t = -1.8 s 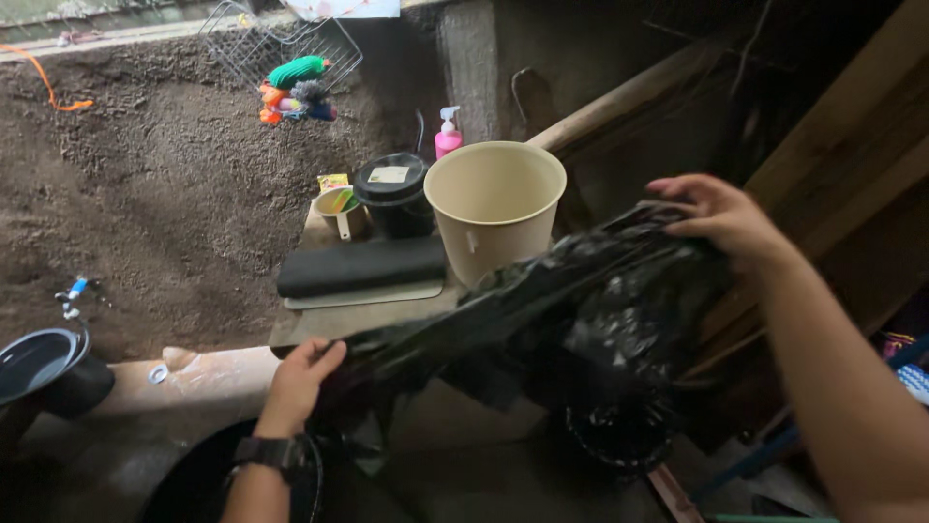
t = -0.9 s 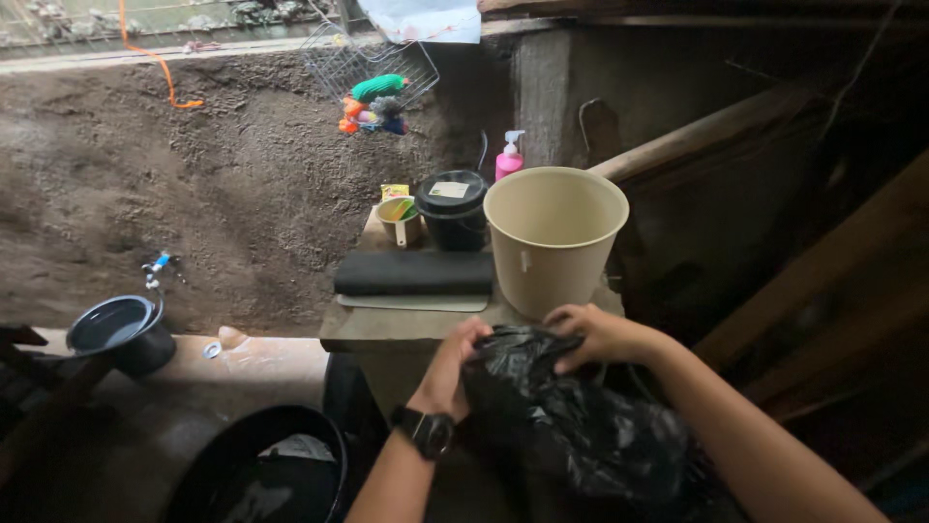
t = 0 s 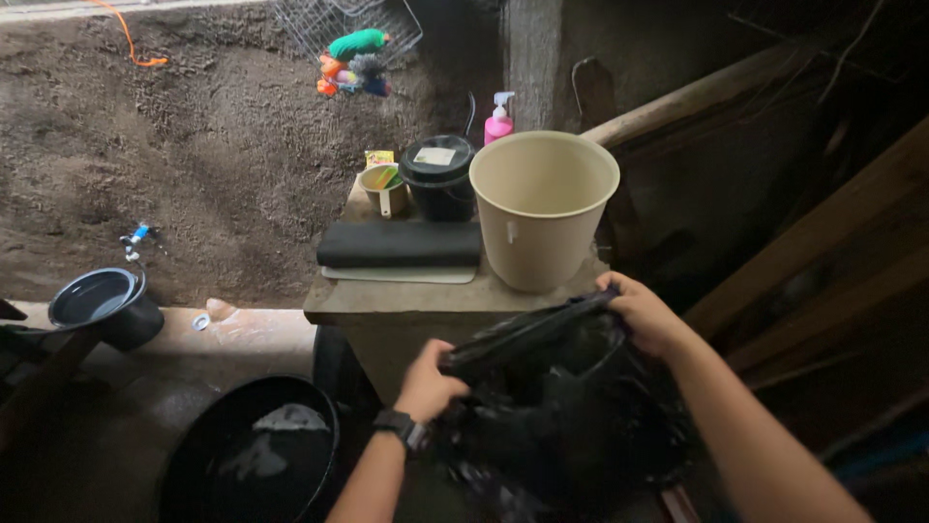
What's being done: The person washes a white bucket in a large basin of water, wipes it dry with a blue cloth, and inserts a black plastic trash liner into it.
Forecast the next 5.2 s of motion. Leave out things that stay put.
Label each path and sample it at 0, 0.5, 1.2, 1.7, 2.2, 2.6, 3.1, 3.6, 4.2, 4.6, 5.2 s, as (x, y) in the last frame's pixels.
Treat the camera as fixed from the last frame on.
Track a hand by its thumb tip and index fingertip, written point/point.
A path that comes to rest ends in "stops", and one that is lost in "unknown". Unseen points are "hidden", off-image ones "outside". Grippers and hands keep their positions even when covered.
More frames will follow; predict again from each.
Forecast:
black plastic trash liner: (552, 400) (531, 398) (533, 404) (461, 414) (484, 404) (549, 417) (610, 383) (647, 344) (666, 230) (641, 153) (546, 164)
left hand: (467, 385)/(456, 351) (491, 385)/(488, 355) (467, 385)/(470, 360) (446, 373)/(446, 333) (471, 365)/(474, 327) (533, 375)/(538, 339) (588, 346)/(591, 320) (620, 302)/(614, 284) (601, 201)/(590, 166) (555, 98)/(567, 99) (488, 147)/(483, 131)
right hand: (589, 309)/(587, 296) (577, 347)/(564, 333) (593, 344)/(583, 333) (518, 288)/(511, 280) (581, 325)/(571, 318) (674, 373)/(674, 363) (694, 394)/(689, 384) (680, 311)/(671, 303) (692, 159)/(680, 161) (648, 106)/(637, 62) (597, 113)/(581, 92)

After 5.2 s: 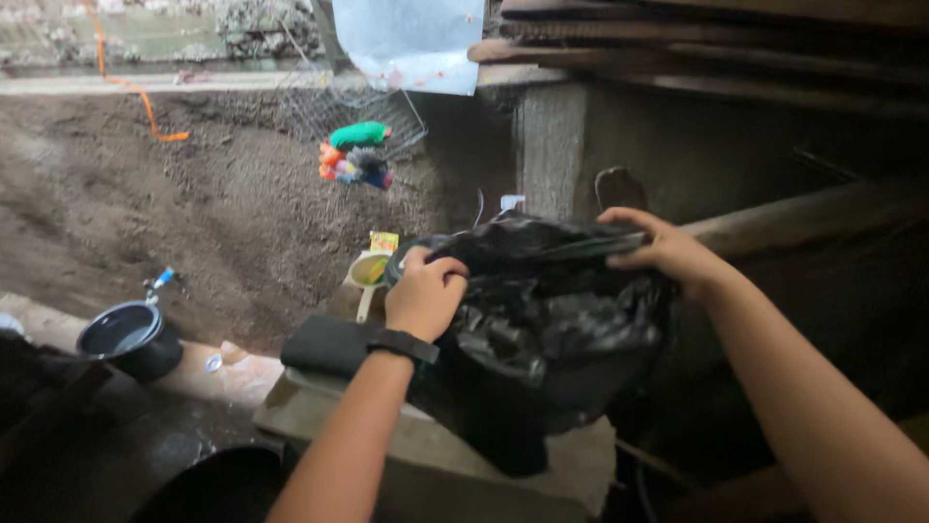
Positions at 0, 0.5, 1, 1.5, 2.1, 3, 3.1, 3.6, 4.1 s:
black plastic trash liner: (537, 327) (507, 366) (528, 355) (532, 368) (512, 350) (493, 360) (514, 365) (538, 386) (515, 368)
left hand: (465, 292)/(462, 272) (450, 324)/(466, 297) (444, 233)/(476, 239) (475, 287)/(477, 285) (430, 271)/(430, 280) (405, 271)/(419, 271) (426, 265)/(445, 271) (398, 342)/(401, 319) (337, 407)/(336, 373)
right hand: (621, 271)/(605, 238) (606, 328)/(583, 263) (605, 290)/(604, 271) (628, 309)/(613, 305) (656, 300)/(653, 288) (652, 321)/(635, 311) (614, 301)/(598, 294) (688, 371)/(677, 362) (711, 475)/(725, 425)

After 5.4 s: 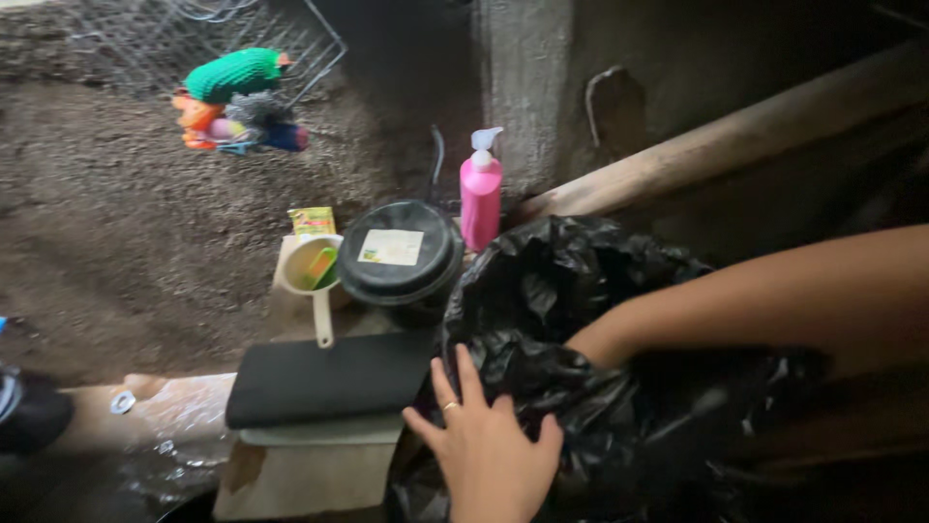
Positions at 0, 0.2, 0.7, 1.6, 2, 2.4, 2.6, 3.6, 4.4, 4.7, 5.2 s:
black plastic trash liner: (588, 356) (591, 360) (569, 352) (584, 414) (568, 384) (564, 371) (534, 367) (585, 373) (593, 385) (579, 374) (587, 374)
left hand: (552, 421)/(506, 402) (550, 430)/(504, 418) (553, 407)/(519, 361) outside/(418, 479) (598, 520)/(585, 490) (607, 470)/(583, 469) (551, 451)/(537, 463) outside (597, 367)/(594, 362) (573, 412)/(563, 408) (560, 418)/(547, 411)
right hand: (590, 360)/(560, 349) (596, 369)/(564, 363) (598, 451)/(586, 449) (777, 444)/(795, 389) outside/(622, 453) outside/(581, 503) (678, 521)/(646, 497) (694, 445)/(678, 419) (694, 406)/(680, 383) (691, 417)/(682, 391) (688, 412)/(678, 387)

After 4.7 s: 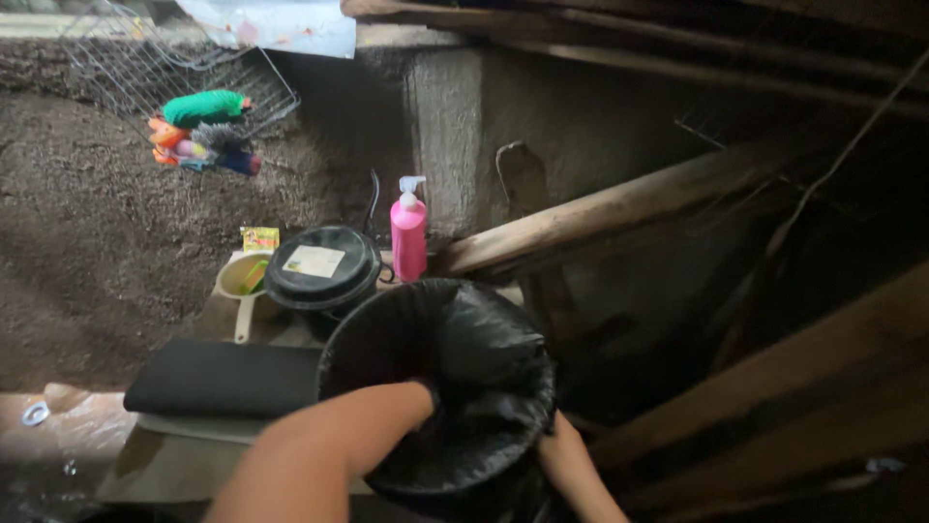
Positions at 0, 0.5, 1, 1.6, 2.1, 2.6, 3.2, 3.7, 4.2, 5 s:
black plastic trash liner: (450, 389) (453, 388) (441, 383) (441, 395) (446, 385) (457, 352) (448, 337) (468, 326) (472, 331) (465, 333)
left hand: (445, 428)/(439, 426) (427, 429)/(419, 424) (463, 429)/(452, 419) (472, 402)/(492, 388) (456, 469)/(512, 400) (394, 381)/(412, 368) (469, 427)/(467, 435) (470, 403)/(460, 407) (475, 454)/(525, 418) (497, 425)/(503, 420)
right hand: (531, 424)/(529, 404) (528, 419)/(525, 399) (524, 424)/(525, 396) (525, 420)/(522, 398) (526, 415)/(523, 387) (469, 462)/(478, 411) (486, 421)/(488, 401) (476, 445)/(486, 429) (479, 425)/(475, 410) (507, 472)/(513, 426)

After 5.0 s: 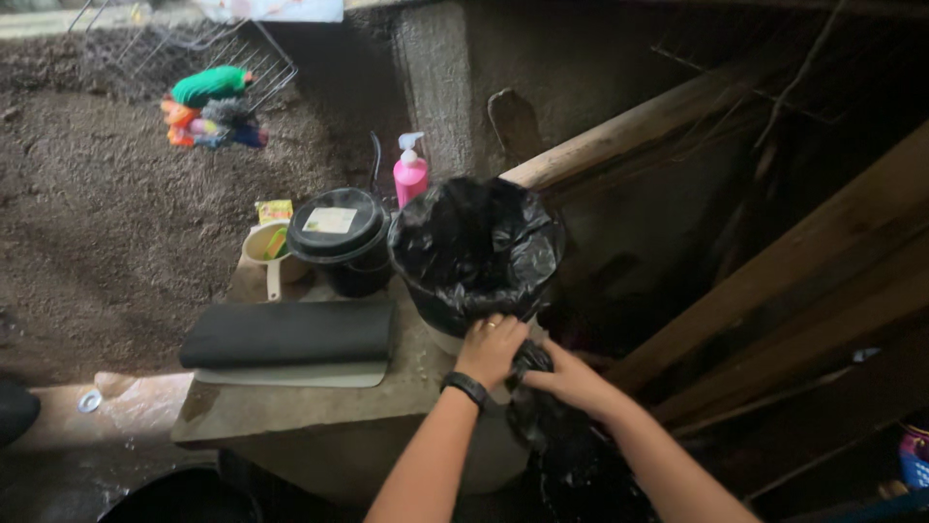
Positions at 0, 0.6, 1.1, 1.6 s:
black plastic trash liner: (479, 261) (480, 260) (455, 260) (464, 253)
left hand: (515, 341)/(520, 336) (502, 350)/(493, 345) (451, 334)/(458, 323) (448, 345)/(464, 336)
right hand: (528, 376)/(529, 340) (506, 326)/(464, 308) (499, 330)/(467, 321) (490, 354)/(466, 341)

